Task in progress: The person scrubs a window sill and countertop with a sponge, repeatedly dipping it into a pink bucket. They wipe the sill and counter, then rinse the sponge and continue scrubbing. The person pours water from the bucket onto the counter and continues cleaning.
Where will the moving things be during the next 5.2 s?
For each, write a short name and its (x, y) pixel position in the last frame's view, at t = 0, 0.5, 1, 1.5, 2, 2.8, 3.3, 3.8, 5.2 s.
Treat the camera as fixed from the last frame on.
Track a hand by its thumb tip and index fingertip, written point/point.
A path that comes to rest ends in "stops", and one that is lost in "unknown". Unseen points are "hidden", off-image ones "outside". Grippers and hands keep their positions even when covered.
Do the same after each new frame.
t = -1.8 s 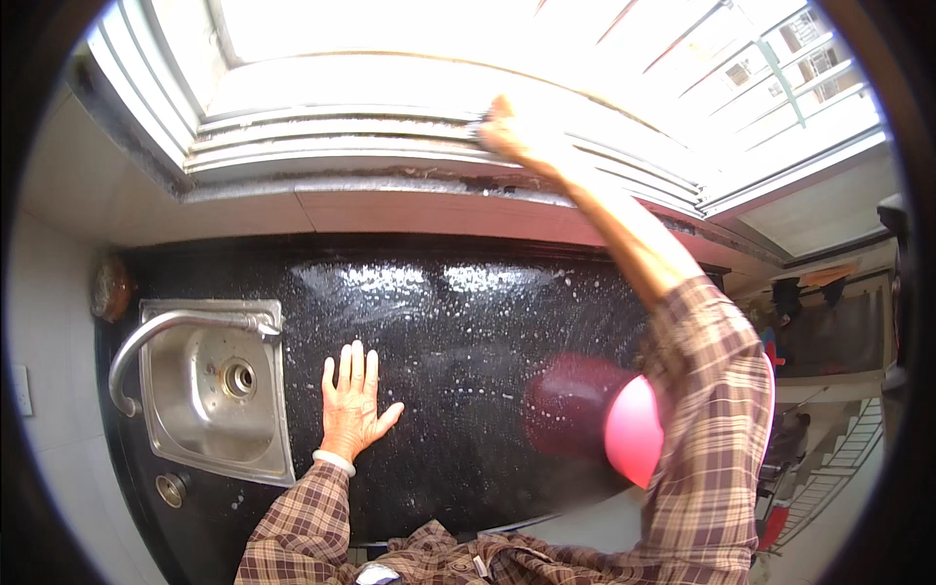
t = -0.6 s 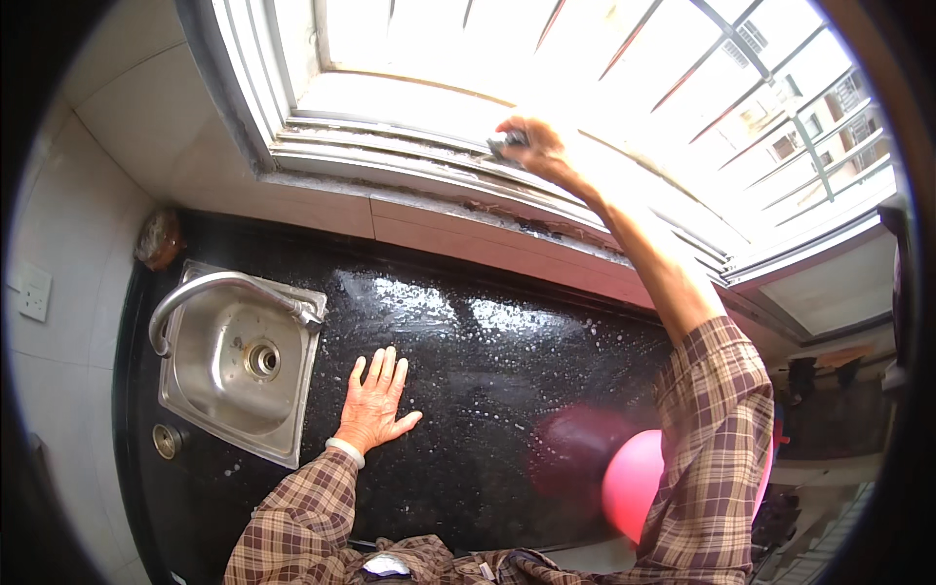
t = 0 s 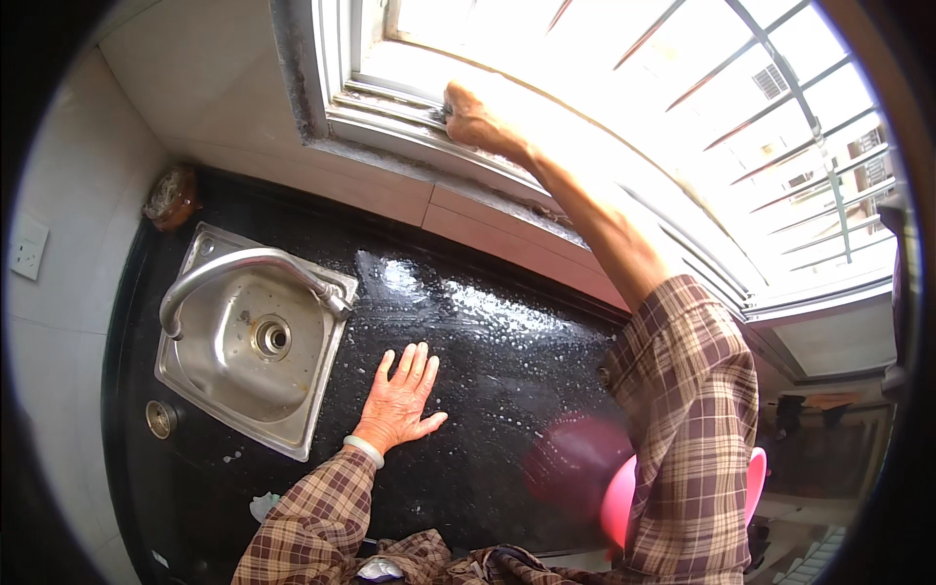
gray steel wool scrubber: (443, 111) (591, 161) (437, 132) (614, 188) (435, 98) (407, 77) (418, 68) (429, 59) (417, 49)
right hand: (461, 118)/(451, 108) (581, 165)/(582, 157) (455, 120)/(446, 121) (607, 184)/(602, 179) (439, 95)/(441, 98) (425, 77)/(422, 77) (389, 66)/(388, 73) (423, 56)/(432, 47) (403, 47)/(412, 41)

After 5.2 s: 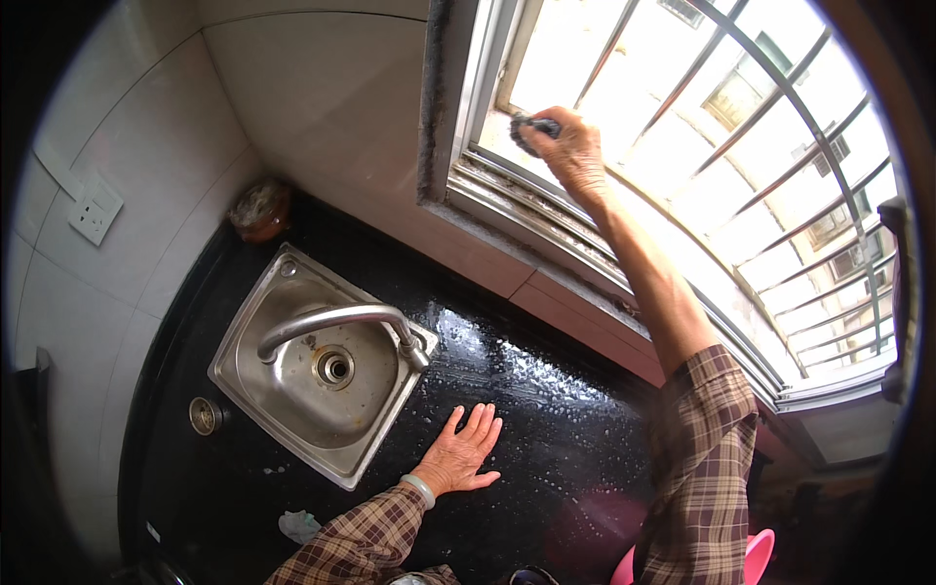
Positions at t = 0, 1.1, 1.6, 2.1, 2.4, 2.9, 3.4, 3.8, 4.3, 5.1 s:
gray steel wool scrubber: (532, 132) (481, 144) (497, 138) (484, 151) (487, 137) (491, 151) (483, 150) (528, 173) (535, 176) (546, 181)
right hand: (520, 127)/(527, 121) (489, 148)/(480, 134) (511, 139)/(493, 137) (511, 139)/(504, 150) (495, 136)/(489, 132) (514, 144)/(509, 150) (510, 146)/(500, 150) (551, 168)/(547, 174) (641, 157)/(651, 169) (561, 182)/(557, 186)

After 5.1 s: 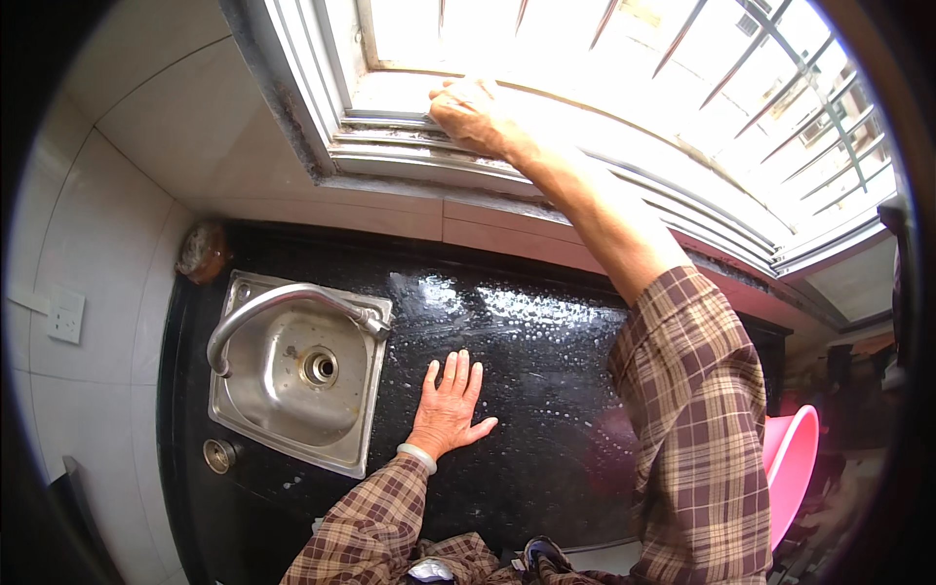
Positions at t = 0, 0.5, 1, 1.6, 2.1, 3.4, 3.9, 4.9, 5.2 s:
gray steel wool scrubber: (436, 117) (521, 124) (594, 137) (568, 144) (514, 60) (448, 71) (412, 108) (356, 109) (362, 98)
right hand: (451, 113)/(450, 118) (529, 98)/(538, 104) (582, 139)/(578, 133) (577, 142)/(569, 141) (506, 74)/(510, 76) (439, 73)/(444, 72) (421, 103)/(415, 108) (380, 92)/(371, 95) (356, 100)/(365, 87)

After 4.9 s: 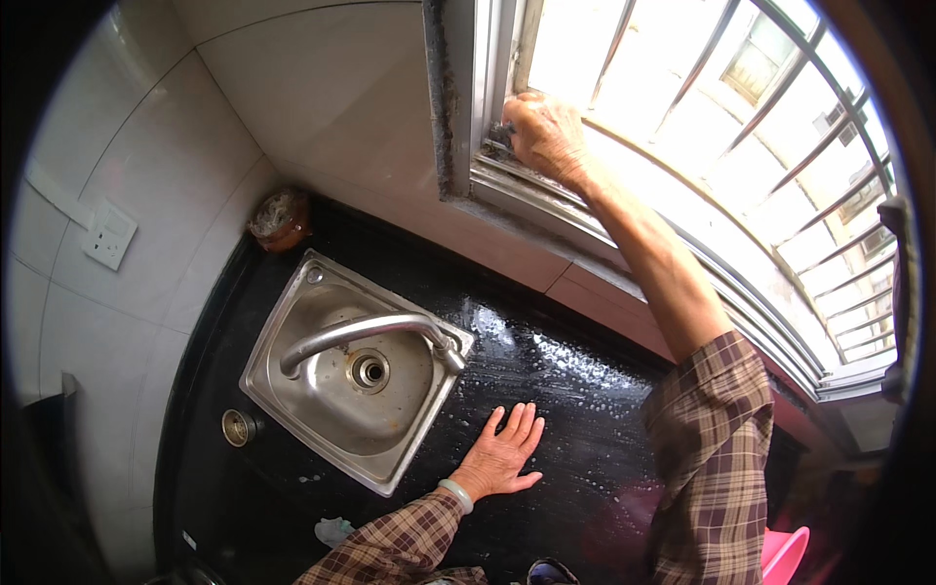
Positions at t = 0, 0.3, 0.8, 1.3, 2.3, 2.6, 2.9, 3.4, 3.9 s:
gray steel wool scrubber: (502, 135) (511, 126) (676, 242) (549, 170) (545, 379) stops
right hand: (524, 123)/(513, 123) (497, 123)/(508, 111) (670, 241)/(667, 230) (552, 173)/(539, 165) (517, 159)/(506, 151) (501, 156)/(480, 160) (494, 155)/(490, 162) (505, 159)/(502, 161) (513, 158)/(511, 159)

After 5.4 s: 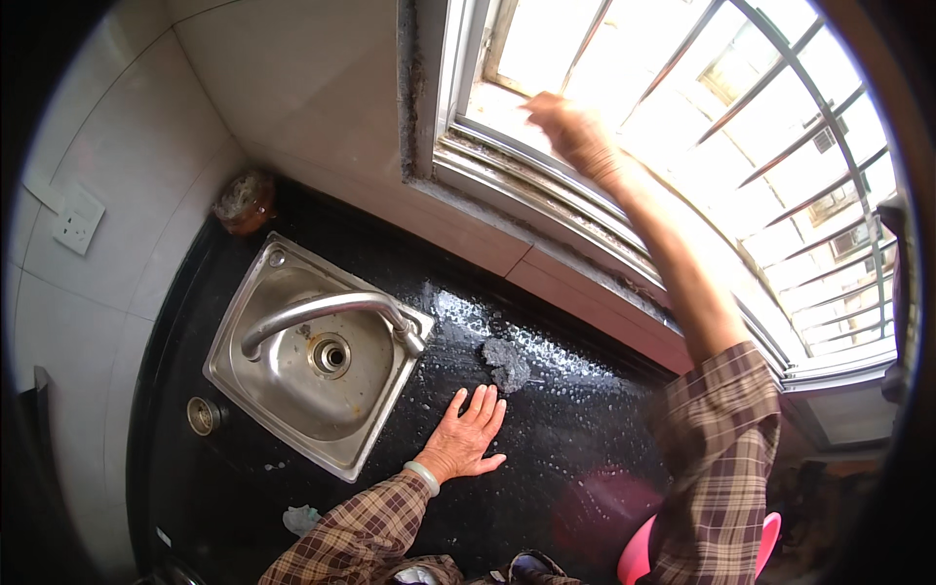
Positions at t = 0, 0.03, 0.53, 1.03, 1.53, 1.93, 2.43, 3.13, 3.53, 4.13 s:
gray steel wool scrubber: (505, 364) (505, 364) (505, 364) (505, 364) (492, 333) (478, 138) (468, 128) (479, 141) (473, 136) (525, 158)
right hand: (536, 100)/(523, 107) (520, 116)/(508, 120) (478, 140)/(491, 145) (520, 244)/(510, 227) (494, 329)/(485, 302) (476, 132)/(477, 119) (458, 127)/(465, 129) (491, 110)/(490, 126) (490, 126)/(487, 134) (531, 147)/(531, 154)

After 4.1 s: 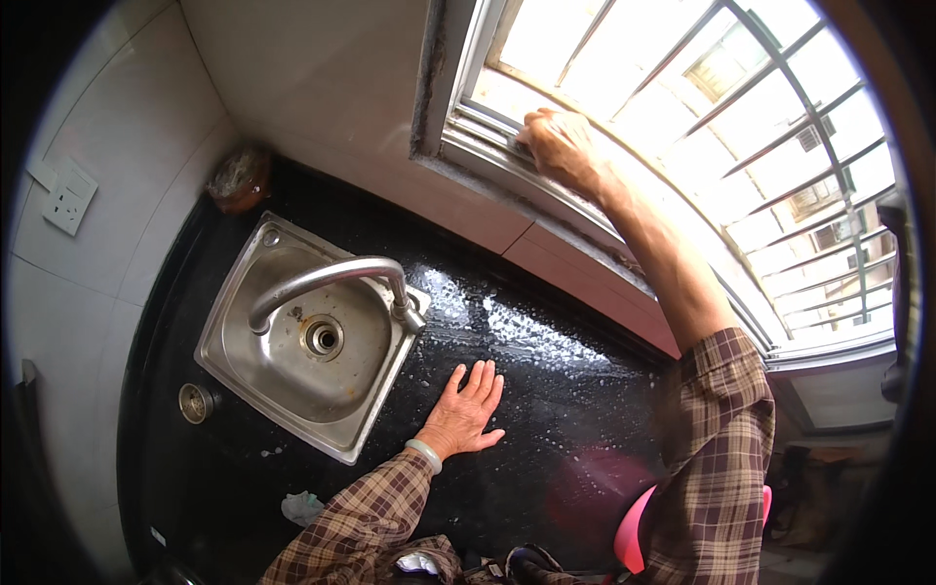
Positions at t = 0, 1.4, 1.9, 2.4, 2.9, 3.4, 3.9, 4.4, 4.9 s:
gray steel wool scrubber: (522, 142) (548, 166) (467, 117) (475, 256) (499, 302) stops
right hand: (528, 131)/(528, 138) (552, 155)/(558, 161) (479, 110)/(482, 114) (484, 235)/(493, 232) (469, 124)/(466, 113) (465, 108)/(466, 113) (467, 104)/(469, 109) (469, 115)/(460, 112) (466, 108)/(466, 116)

